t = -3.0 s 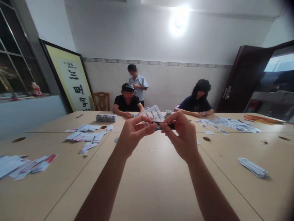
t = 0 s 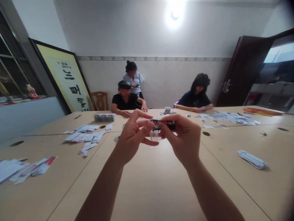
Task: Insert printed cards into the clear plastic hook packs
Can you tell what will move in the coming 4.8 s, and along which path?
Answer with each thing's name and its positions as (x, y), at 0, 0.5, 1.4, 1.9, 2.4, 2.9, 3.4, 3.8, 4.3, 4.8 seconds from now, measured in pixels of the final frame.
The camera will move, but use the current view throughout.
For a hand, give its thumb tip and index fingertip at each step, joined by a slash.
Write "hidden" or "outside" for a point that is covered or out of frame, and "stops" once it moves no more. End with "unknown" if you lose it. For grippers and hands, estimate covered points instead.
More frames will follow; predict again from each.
clear plastic hook pack: (155, 131) (156, 131) (155, 130) (155, 130) (155, 129) (154, 124) (148, 122) (148, 122) (152, 121) (149, 123)
small black printed card: (163, 125) (163, 125) (163, 125) (162, 124) (163, 123) (159, 121) (153, 122) (152, 122) (153, 123) (158, 119)
left hand: (156, 122)/(150, 121) (155, 122)/(149, 121) (156, 120)/(148, 122) (161, 125)/(150, 122) (160, 121)/(152, 121) (161, 129)/(153, 117) (150, 125)/(151, 119) (151, 125)/(148, 118) (156, 127)/(148, 118) (151, 126)/(148, 118)
right hand: (159, 124)/(160, 124) (159, 124)/(160, 125) (158, 124)/(159, 124) (159, 122)/(160, 123) (159, 122)/(160, 123) (157, 120)/(157, 121) (153, 120)/(151, 121) (152, 121)/(149, 122) (153, 124)/(148, 125) (155, 117)/(157, 117)

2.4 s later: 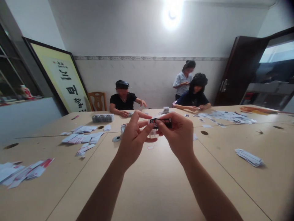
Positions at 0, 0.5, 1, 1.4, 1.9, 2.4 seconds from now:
clear plastic hook pack: (153, 129) (152, 124) (146, 122) (146, 122) (150, 121) (147, 123)
small black printed card: (161, 123) (157, 121) (151, 122) (150, 122) (151, 123) (156, 119)
left hand: (158, 122)/(150, 122) (159, 129)/(151, 117) (148, 125)/(149, 120) (149, 125)/(147, 119) (154, 127)/(146, 118) (149, 126)/(146, 119)
right hand: (157, 122)/(158, 123) (155, 120)/(155, 121) (151, 120)/(149, 122) (150, 121)/(148, 123) (151, 124)/(146, 125) (153, 117)/(155, 117)

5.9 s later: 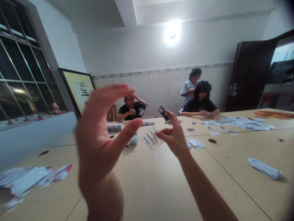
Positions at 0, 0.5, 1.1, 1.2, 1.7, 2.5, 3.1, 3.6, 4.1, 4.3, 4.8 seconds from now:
clear plastic hook pack: (153, 139) (151, 146) (148, 150) (149, 149) (150, 153) (151, 128) (155, 127) (157, 131) (156, 135) stops
small black printed card: (164, 114) (154, 126) (148, 129) (149, 130) (147, 130) (168, 117) (162, 129) (164, 130) (164, 132) stops
left hand: (143, 116)/(136, 92) (150, 129)/(151, 121) (143, 125)/(142, 128) (143, 126)/(143, 128) (144, 122)/(144, 120) (155, 129)/(148, 122) (158, 130)/(151, 123) (162, 135)/(157, 126) (160, 134)/(156, 127) (159, 133)/(157, 127) (158, 133)/(157, 127)
right hand: (154, 133)/(163, 112) (154, 141)/(151, 124) (150, 143)/(145, 129) (151, 143)/(145, 129) (149, 146)/(146, 128) (162, 121)/(168, 116) (155, 128)/(161, 128) (157, 129)/(162, 129) (159, 129)/(163, 130) stops

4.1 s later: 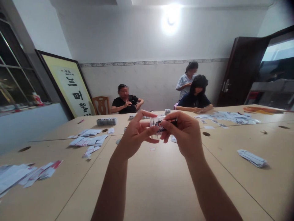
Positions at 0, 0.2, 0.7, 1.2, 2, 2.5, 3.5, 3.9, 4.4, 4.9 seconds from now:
clear plastic hook pack: (157, 128) (157, 129) (158, 129) (157, 128) (157, 125) (156, 126) (154, 121) (149, 119) (149, 114) (150, 116)
small black printed card: (166, 125) (166, 125) (166, 126) (167, 124) (168, 124) (167, 126) (155, 123) (152, 123) (155, 119) (157, 119)
left hand: (162, 127)/(156, 119) (160, 125)/(156, 119) (159, 126)/(157, 119) (160, 123)/(155, 120) (161, 123)/(152, 117) (159, 123)/(152, 117) (157, 123)/(147, 115) (153, 121)/(148, 116) (155, 120)/(152, 121) (156, 125)/(153, 121)

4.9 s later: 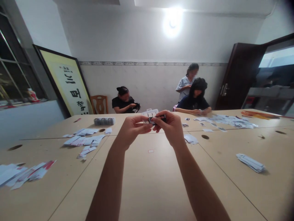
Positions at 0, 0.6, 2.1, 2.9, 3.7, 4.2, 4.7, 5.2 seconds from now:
small black printed card: (157, 120) (158, 120) (159, 119) (156, 121) (152, 123) (154, 121) (155, 121) (158, 122)
left hand: (156, 126)/(153, 122) (155, 125)/(150, 124) (152, 118)/(151, 123) (150, 116)/(150, 120) (148, 124)/(146, 113) (149, 123)/(145, 114) (150, 123)/(145, 114) (151, 122)/(145, 115)
right hand: (152, 118)/(156, 119) (152, 118)/(157, 119) (154, 118)/(158, 119) (154, 123)/(149, 126) (147, 122)/(151, 121) (150, 119)/(153, 119) (151, 118)/(154, 118) (153, 121)/(157, 121)

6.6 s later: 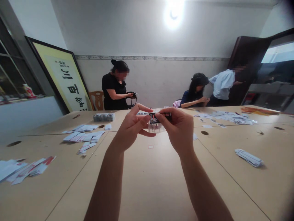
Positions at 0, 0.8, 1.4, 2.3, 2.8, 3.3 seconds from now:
clear plastic hook pack: (156, 122) (155, 123) (153, 117) (148, 118) (146, 117) (146, 115)
small black printed card: (160, 118) (160, 117) (158, 116) (154, 118) (151, 117) (158, 112)
left hand: (154, 116)/(151, 114) (155, 114)/(151, 114) (160, 121)/(151, 114) (150, 123)/(148, 115) (145, 121)/(147, 114) (151, 116)/(146, 114)
right hand: (157, 114)/(158, 117) (156, 114)/(157, 117) (155, 112)/(154, 115) (153, 116)/(151, 117) (151, 117)/(148, 117) (157, 111)/(157, 110)

